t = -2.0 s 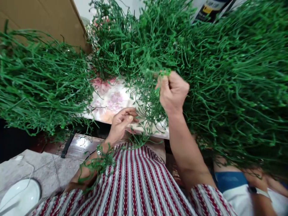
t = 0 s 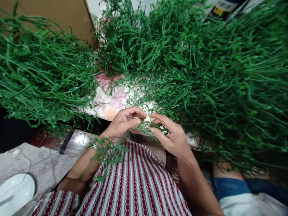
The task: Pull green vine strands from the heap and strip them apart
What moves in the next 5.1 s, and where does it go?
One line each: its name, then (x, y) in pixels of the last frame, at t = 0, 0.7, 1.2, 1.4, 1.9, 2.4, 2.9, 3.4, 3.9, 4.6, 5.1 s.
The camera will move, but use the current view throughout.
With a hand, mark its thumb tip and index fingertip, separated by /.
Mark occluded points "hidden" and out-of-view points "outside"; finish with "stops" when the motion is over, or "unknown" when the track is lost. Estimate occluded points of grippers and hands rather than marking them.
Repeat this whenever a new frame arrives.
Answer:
bunch of green vine strands: (128, 137) (149, 127) (150, 130) (152, 128) (145, 134) (150, 133) (145, 136) (147, 137) (142, 157) (138, 142) (145, 135)
small wad of green vine pieces: hidden hidden hidden hidden hidden hidden hidden hidden hidden (167, 132) (154, 135)
left hand: (143, 120)/(146, 115) (145, 124)/(147, 126) (148, 128)/(152, 128) (147, 128)/(149, 130) (144, 128)/(146, 129) (149, 135)/(148, 135) (147, 131)/(147, 133) (147, 132)/(148, 137) (146, 153)/(139, 162) (147, 127)/(146, 130) (144, 133)/(145, 132)
right hand: (152, 127)/(150, 115) (151, 130)/(152, 118) (153, 135)/(153, 129) (153, 134)/(154, 120) (160, 128)/(159, 115) (152, 130)/(152, 129) (150, 131)/(150, 130) (148, 135)/(144, 126) (149, 158)/(154, 161) (154, 134)/(152, 129) (147, 135)/(146, 133)

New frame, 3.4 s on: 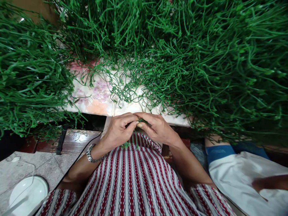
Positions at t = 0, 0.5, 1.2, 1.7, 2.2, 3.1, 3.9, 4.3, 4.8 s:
bunch of green vine strands: (137, 127) (133, 149) (127, 134) (135, 125) (138, 130) (127, 151) (130, 138) (127, 143) (115, 143)
small wad of green vine pieces: hidden hidden (157, 119) (144, 124) (144, 124) (143, 143) (146, 126) (144, 132) (281, 151)
left hand: (136, 121)/(139, 126) (136, 145)/(131, 155) (135, 117)/(134, 120) (134, 123)/(134, 122) (136, 123)/(139, 124) (137, 148)/(124, 147) (138, 124)/(134, 128) (136, 123)/(135, 129) (132, 118)/(128, 127)
right hand: (138, 125)/(133, 116) (140, 150)/(147, 151) (143, 123)/(141, 118) (138, 125)/(137, 123) (138, 126)/(135, 123) (140, 150)/(142, 151) (136, 130)/(136, 124) (138, 133)/(139, 140) (208, 148)/(199, 151)

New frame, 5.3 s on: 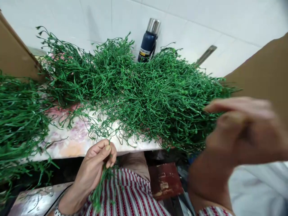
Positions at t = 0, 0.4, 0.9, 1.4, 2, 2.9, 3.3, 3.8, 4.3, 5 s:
bunch of green vine strands: (101, 183) (117, 160) (120, 153) (120, 155) (120, 160) (109, 204) (107, 184) (111, 168) (109, 177) (85, 192)
left hand: (112, 143)/(110, 154) (109, 124)/(109, 127) (117, 150)/(116, 150) (116, 156)/(115, 160) (117, 160)/(118, 163) (105, 203)/(95, 198) (106, 183)/(98, 189) (108, 167)/(106, 173) (103, 174)/(100, 185) (102, 175)/(107, 182)

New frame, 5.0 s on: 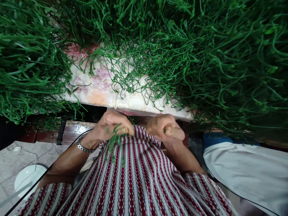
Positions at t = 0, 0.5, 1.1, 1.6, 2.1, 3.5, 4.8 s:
bunch of green vine strands: (116, 139) (137, 115) (139, 117) (144, 119) (143, 123) (132, 120) (136, 126)
left hand: (132, 130)/(136, 137) (141, 109)/(141, 109) (137, 117)/(134, 119) (141, 119)/(140, 120) (144, 126)/(138, 129) (141, 118)/(137, 116) (138, 115)/(137, 119)
right hand: (161, 130)/(155, 138) (136, 121)/(140, 117) (141, 118)/(140, 116) (145, 124)/(142, 115) (144, 125)/(146, 126) (146, 119)/(142, 113) (139, 124)/(139, 126)

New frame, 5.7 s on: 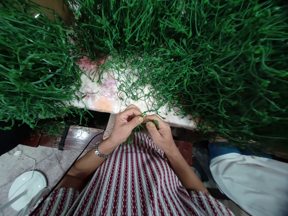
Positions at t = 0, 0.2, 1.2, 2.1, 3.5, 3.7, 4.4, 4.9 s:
bunch of green vine strands: (135, 127) (139, 127) (132, 134) (147, 125) (141, 128) (141, 130) (138, 144) (132, 133)
small wad of green vine pieces: (154, 124) (150, 126) (161, 130) (179, 127) (156, 124) (151, 126) (153, 145) (178, 126)
left hand: (144, 117)/(142, 120) (145, 118)/(144, 119) (139, 114)/(135, 118) (139, 119)/(141, 109) (144, 121)/(145, 122) (142, 122)/(145, 123) (142, 143)/(133, 150) (142, 120)/(142, 123)
right hand: (147, 124)/(144, 122) (135, 130)/(140, 125) (152, 131)/(150, 134) (160, 121)/(159, 123) (145, 121)/(142, 118) (145, 123)/(141, 120) (144, 146)/(142, 151) (166, 127)/(163, 130)

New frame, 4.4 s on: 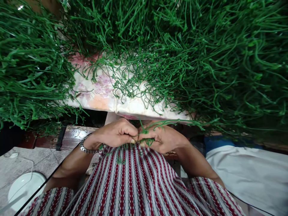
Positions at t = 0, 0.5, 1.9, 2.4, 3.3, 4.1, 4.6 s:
bunch of green vine strands: (135, 141) (128, 130) (133, 135) (136, 125) (139, 132) (140, 132) (144, 131)
small wad of green vine pieces: (150, 142) (173, 121) (152, 125) (150, 120) (153, 124) (262, 133) hidden
left hand: (138, 140)/(130, 147) (138, 117)/(139, 121) (143, 120)/(140, 121) (143, 114)/(141, 115) (146, 116)/(141, 121) (145, 116)/(144, 119) (154, 115)/(151, 117)
right hand: (141, 142)/(139, 148) (161, 123)/(159, 126) (142, 128)/(143, 131) (141, 119)/(142, 120) (143, 129)/(141, 129) (249, 141)/(218, 137) unknown

